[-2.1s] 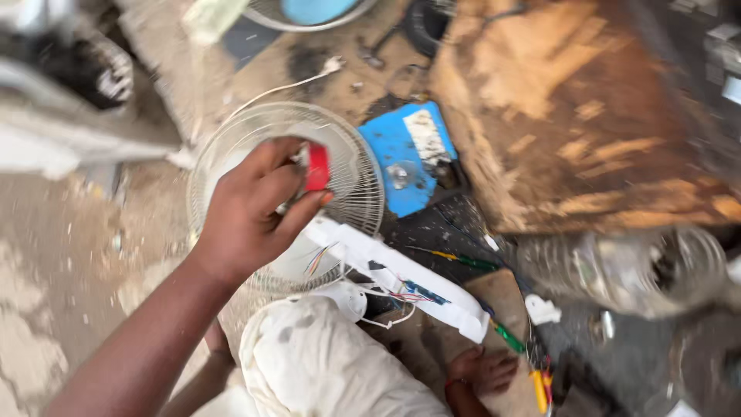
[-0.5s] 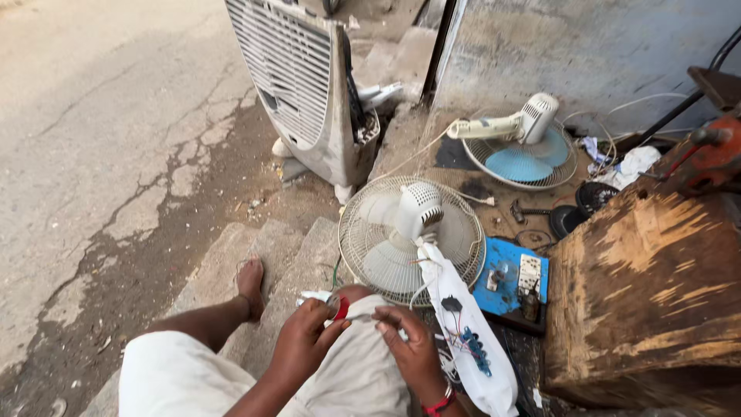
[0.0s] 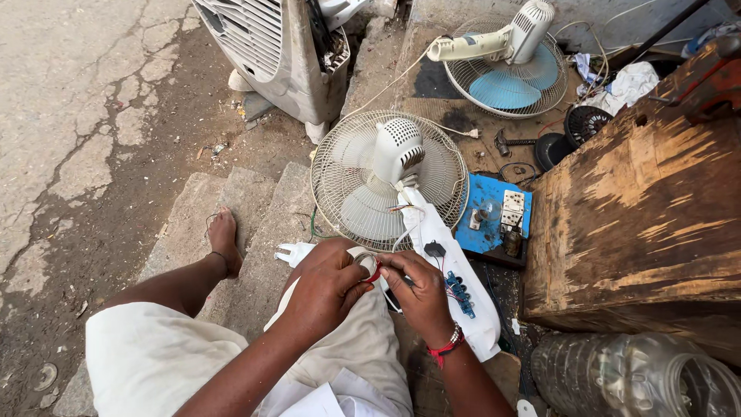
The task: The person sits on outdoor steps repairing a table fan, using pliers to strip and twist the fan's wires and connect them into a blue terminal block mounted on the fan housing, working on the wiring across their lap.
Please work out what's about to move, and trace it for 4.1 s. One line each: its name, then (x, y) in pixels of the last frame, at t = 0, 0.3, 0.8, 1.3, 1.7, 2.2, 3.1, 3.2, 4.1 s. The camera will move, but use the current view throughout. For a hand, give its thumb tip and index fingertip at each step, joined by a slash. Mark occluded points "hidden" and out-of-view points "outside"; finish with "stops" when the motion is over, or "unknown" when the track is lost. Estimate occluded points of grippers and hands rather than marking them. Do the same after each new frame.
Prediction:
red tape roll: (368, 268) (363, 285) (360, 305) (361, 304) (362, 322) (345, 330) (346, 330) (349, 330) (422, 362)
left hand: (370, 291)/(366, 276) (361, 306)/(360, 294) (365, 318)/(355, 312) (366, 314)/(361, 314) (366, 331)/(360, 328) (345, 348)/(348, 333) (352, 344)/(347, 336) (352, 347)/(349, 337) (419, 361)/(429, 333)
right hand: (382, 271)/(381, 257) (378, 284)/(380, 277) (376, 311)/(381, 307) (393, 311)/(390, 302) (376, 325)/(373, 322) (382, 343)/(381, 340) (464, 402)/(463, 400) (459, 405)/(459, 402) (433, 376)/(419, 354)

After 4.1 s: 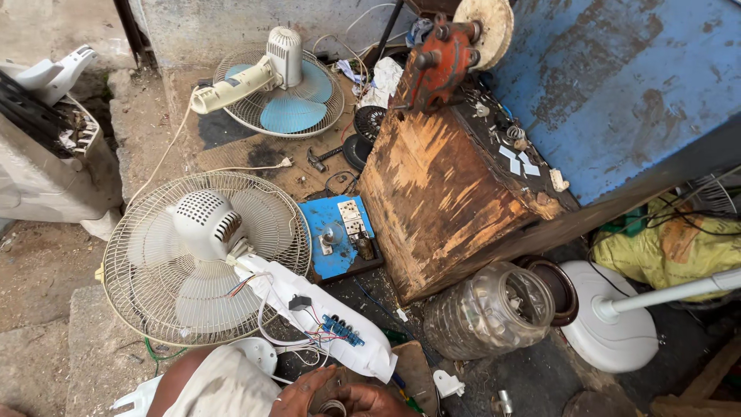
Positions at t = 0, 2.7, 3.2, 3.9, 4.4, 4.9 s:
right hand: (349, 415)/(328, 403) (434, 23)/(425, 35) (428, 37)/(422, 47) (423, 39)/(418, 50) stops

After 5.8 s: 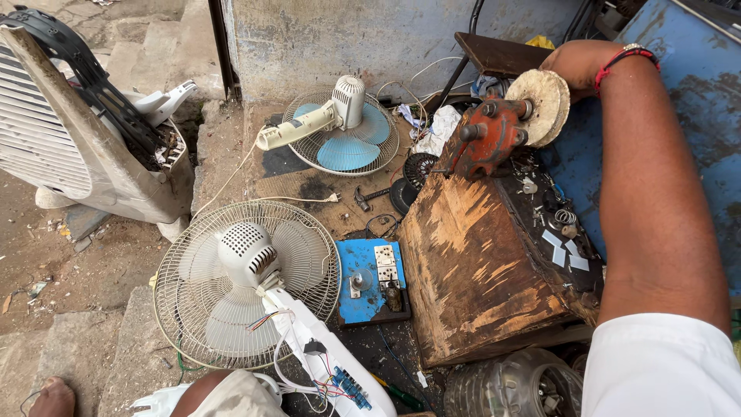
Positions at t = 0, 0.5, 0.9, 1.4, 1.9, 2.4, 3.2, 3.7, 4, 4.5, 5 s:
orange-handled scissors: hidden (554, 14) (319, 332) outside (276, 409) outside outside outside outside (310, 413) (327, 408)
white fan wires: (299, 390) (299, 390) (299, 390) (299, 390) (299, 390) (300, 407) (324, 412) (307, 398) (296, 396) (289, 393) (296, 395)
left hand: (72, 374)/(58, 346) (134, 379)/(146, 362) (249, 295)/(297, 281) (255, 401)/(260, 399) outside (278, 407)/(282, 403) (329, 391)/(333, 382) (292, 367)/(296, 365) (285, 374)/(287, 374) (283, 373)/(288, 372) (285, 385)/(290, 369)
right hand: (519, 95)/(517, 95) outside (371, 336)/(345, 306) outside outside outside outside outside outside/(327, 415) outside/(312, 408) outside/(322, 400)

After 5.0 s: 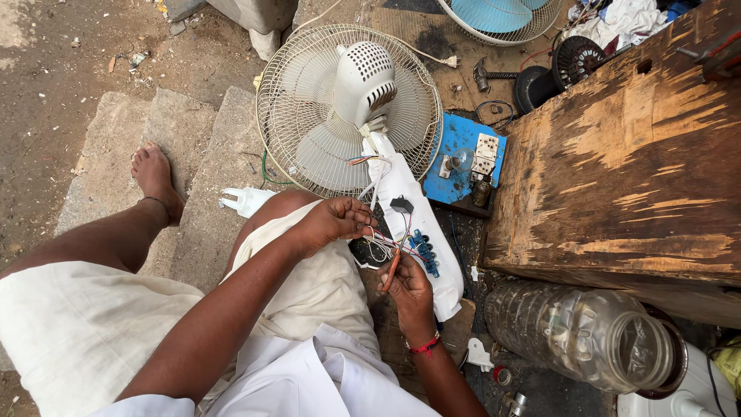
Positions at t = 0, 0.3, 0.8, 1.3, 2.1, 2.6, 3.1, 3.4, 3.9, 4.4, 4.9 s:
orange-handled scissors: (395, 261) (404, 259) (381, 255) (376, 244) (370, 244) (371, 242) (369, 247) (369, 251) (366, 244) (364, 241) (364, 239)
white fan wires: (375, 239) (378, 238) (374, 236) (368, 233) (381, 236) (368, 225) (377, 237) stops
right hand: (387, 276)/(391, 252) (393, 278)/(398, 253) (376, 276)/(382, 254) (368, 264)/(380, 239) (357, 263)/(381, 240) (356, 260)/(380, 235) (360, 266)/(377, 245) (360, 270)/(378, 247) (357, 264)/(372, 241) (353, 258)/(374, 237) (351, 258)/(368, 239)

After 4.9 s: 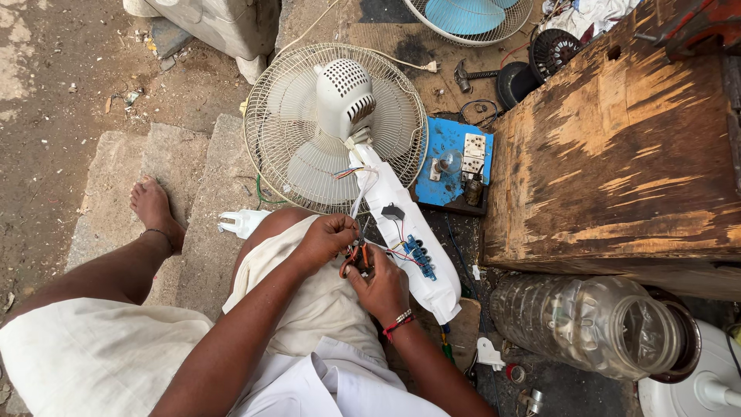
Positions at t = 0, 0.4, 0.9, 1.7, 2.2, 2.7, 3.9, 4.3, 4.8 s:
orange-handled scissors: (359, 249) (377, 269) (357, 250) (357, 250) (362, 262) (351, 246) (358, 264) (349, 245) (376, 282)
white fan wires: (372, 243) (366, 244) (368, 241) (370, 243) (371, 243) (359, 231) (367, 242) (357, 229) (370, 245)
left hand: (357, 232)/(357, 234) (348, 223)/(349, 225) (352, 230)/(353, 230) (353, 230)/(355, 231) (345, 223)/(348, 225) (349, 225)/(351, 226) (346, 224)/(348, 225) (348, 226)/(350, 226) (337, 214)/(340, 217)
right hand: (348, 269)/(364, 248) (367, 288)/(373, 272) (352, 272)/(362, 248) (347, 268)/(363, 249) (348, 284)/(367, 264) (337, 262)/(359, 240) (345, 285)/(364, 263) (337, 266)/(356, 244) (361, 290)/(368, 279)

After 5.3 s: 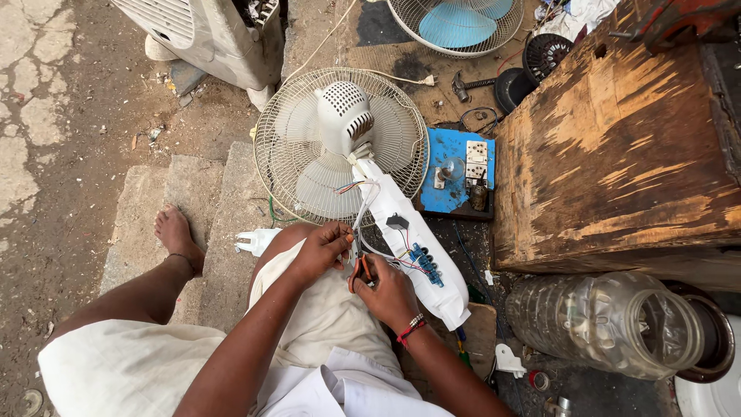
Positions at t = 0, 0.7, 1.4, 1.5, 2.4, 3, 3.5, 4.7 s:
orange-handled scissors: (359, 261) (360, 263) (358, 263) (359, 258) (358, 267) (361, 267) (362, 268) (383, 282)
right hand: (350, 283)/(364, 265) (359, 282)/(368, 267) (349, 283)/(362, 263) (350, 279)/(363, 260) (348, 289)/(364, 267) (361, 283)/(367, 271) (356, 293)/(368, 272) (370, 296)/(384, 286)

